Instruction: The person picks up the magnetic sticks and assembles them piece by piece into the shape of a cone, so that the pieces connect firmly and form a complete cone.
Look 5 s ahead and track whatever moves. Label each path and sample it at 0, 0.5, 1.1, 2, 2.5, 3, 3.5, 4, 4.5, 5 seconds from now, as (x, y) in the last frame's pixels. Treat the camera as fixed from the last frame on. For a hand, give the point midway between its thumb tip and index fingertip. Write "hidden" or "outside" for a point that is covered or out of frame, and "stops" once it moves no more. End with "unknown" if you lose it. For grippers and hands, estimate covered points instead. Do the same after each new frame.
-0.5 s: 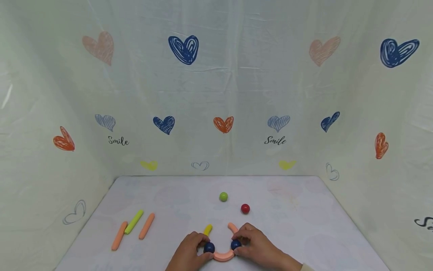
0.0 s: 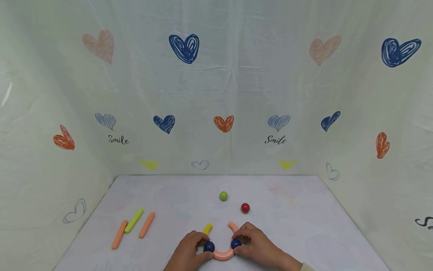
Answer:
green magnetic ball: (223, 196) (223, 196) (223, 196) (223, 196) (223, 196) (221, 192) (220, 218) (218, 221) stops
left hand: (210, 251) (204, 237) (206, 234) stops
right hand: (230, 248) (230, 247) (232, 245) (230, 198) (219, 198) (218, 196) (217, 222) (215, 226) (215, 226) (229, 224)

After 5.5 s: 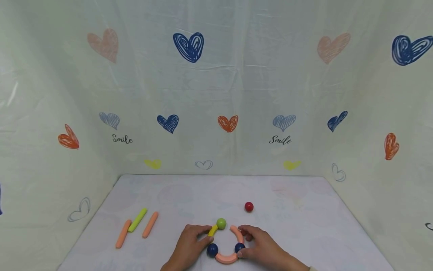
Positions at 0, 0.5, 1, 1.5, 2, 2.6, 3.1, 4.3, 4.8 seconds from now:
peach curved magnetic stick: (239, 233) (234, 230) (234, 230) (233, 230) (232, 229) (230, 227) (232, 222) stops
peach curved magnetic stick: (227, 259) (227, 258) (227, 258) (227, 258) (227, 258) (228, 256) (236, 249) (239, 246) (239, 246)
dark blue magnetic ball: (239, 248) (239, 245) (239, 245) (239, 245) (240, 245) (240, 242) (242, 232) (241, 229) (241, 228)
dark blue magnetic ball: (212, 250) (212, 251) (212, 252) (212, 251) (212, 251) (213, 250) (221, 250) (227, 251) (227, 251)
left hand: (211, 236) (211, 236) (211, 239) (213, 255) (213, 255) (215, 253) (219, 252) (192, 230) (151, 217)
right hand: (235, 243) (233, 242) (235, 242) (234, 250) (222, 227) (227, 226) (236, 235) (238, 231) (238, 231)

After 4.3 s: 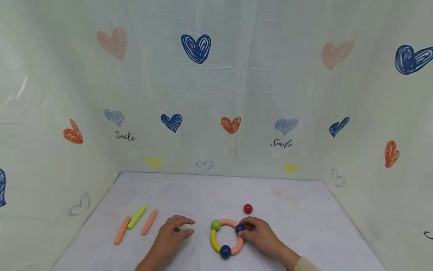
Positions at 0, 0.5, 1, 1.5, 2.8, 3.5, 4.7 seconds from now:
peach straight magnetic stick: (149, 222) (152, 217) (151, 222) (161, 220) (176, 209) (210, 213) (216, 212)
left hand: (192, 229) (152, 214) (153, 221) (157, 222) (173, 210) (208, 215) (214, 222)

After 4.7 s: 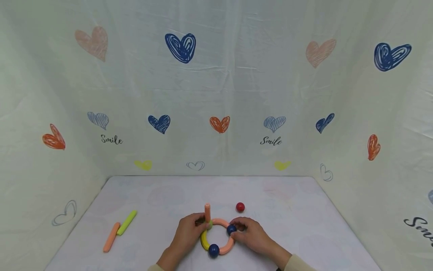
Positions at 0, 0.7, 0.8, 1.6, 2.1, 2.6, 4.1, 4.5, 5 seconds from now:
peach curved magnetic stick: (227, 246) (225, 246) (223, 247) (213, 247) stops
yellow curved magnetic stick: (204, 239) (205, 231) (205, 228) (204, 222) stops
dark blue magnetic ball: (231, 230) (232, 232) (231, 234) (226, 239) stops
dark blue magnetic ball: (214, 251) (210, 247) (207, 245) (200, 236) stops
green magnetic ball: (208, 224) (210, 221) (212, 220) (216, 217) stops
peach straight magnetic stick: (208, 213) (210, 209) (212, 208) (217, 205) stops
lime green straight magnetic stick: (127, 223) (127, 223) (127, 223) (127, 223) (127, 223) hidden (150, 218) (154, 215) (174, 214)
left hand: (206, 223) (214, 250) (211, 248) (200, 239) (196, 238) (141, 217) (146, 219) (150, 214) (172, 215)
right hand: (227, 233) (228, 235) (228, 237) (222, 244) stops

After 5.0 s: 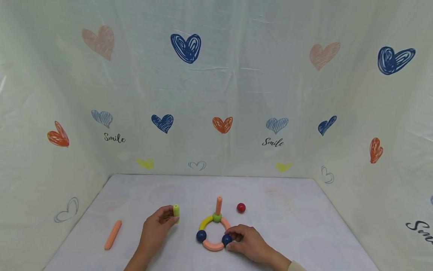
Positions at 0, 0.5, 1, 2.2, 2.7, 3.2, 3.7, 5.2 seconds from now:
peach curved magnetic stick: (226, 224) (226, 224) (226, 224) (229, 229) (228, 238) (228, 239) (215, 245) (214, 245)
peach curved magnetic stick: (213, 247) (213, 247) (213, 247) (210, 247) (205, 243) (203, 233) (200, 224) (201, 223)
yellow curved magnetic stick: (205, 222) (205, 222) (205, 222) (211, 220) (214, 220) (214, 220) (220, 220) (221, 220)
dark blue magnetic ball: (227, 239) (227, 239) (227, 239) (225, 245) (217, 248) (217, 247) (201, 240) (200, 239)
dark blue magnetic ball: (201, 236) (201, 236) (202, 236) (202, 232) (202, 227) (202, 226) (208, 216) (210, 216)
green magnetic ball: (216, 218) (216, 218) (216, 218) (222, 220) (226, 223) (225, 224) (226, 234) (225, 234)
peach straight magnetic stick: (219, 205) (219, 205) (219, 205) (225, 208) (229, 213) (228, 212) (229, 224) (229, 224)
lime green straight magnetic stick: (176, 213) (197, 224) (201, 226) (203, 222) (203, 216) (203, 216) (210, 206) (211, 206)
left hand: (173, 215) (196, 227) (200, 231) (200, 235) (200, 236) (220, 253) (203, 244) (199, 241)
right hand: (223, 244) (223, 244) (223, 244) (223, 251) (228, 242) (223, 224) (224, 238) (222, 241)

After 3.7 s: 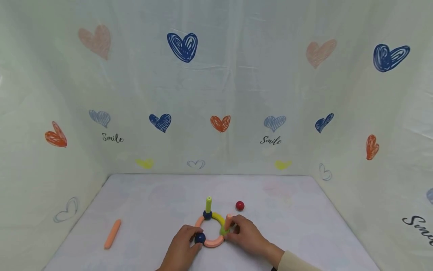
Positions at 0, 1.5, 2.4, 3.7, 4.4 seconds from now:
peach straight magnetic stick: (112, 234) (112, 234) (113, 233) (136, 220) (197, 222)
left hand: (202, 243) (199, 239) (111, 224) (134, 220) (196, 225)

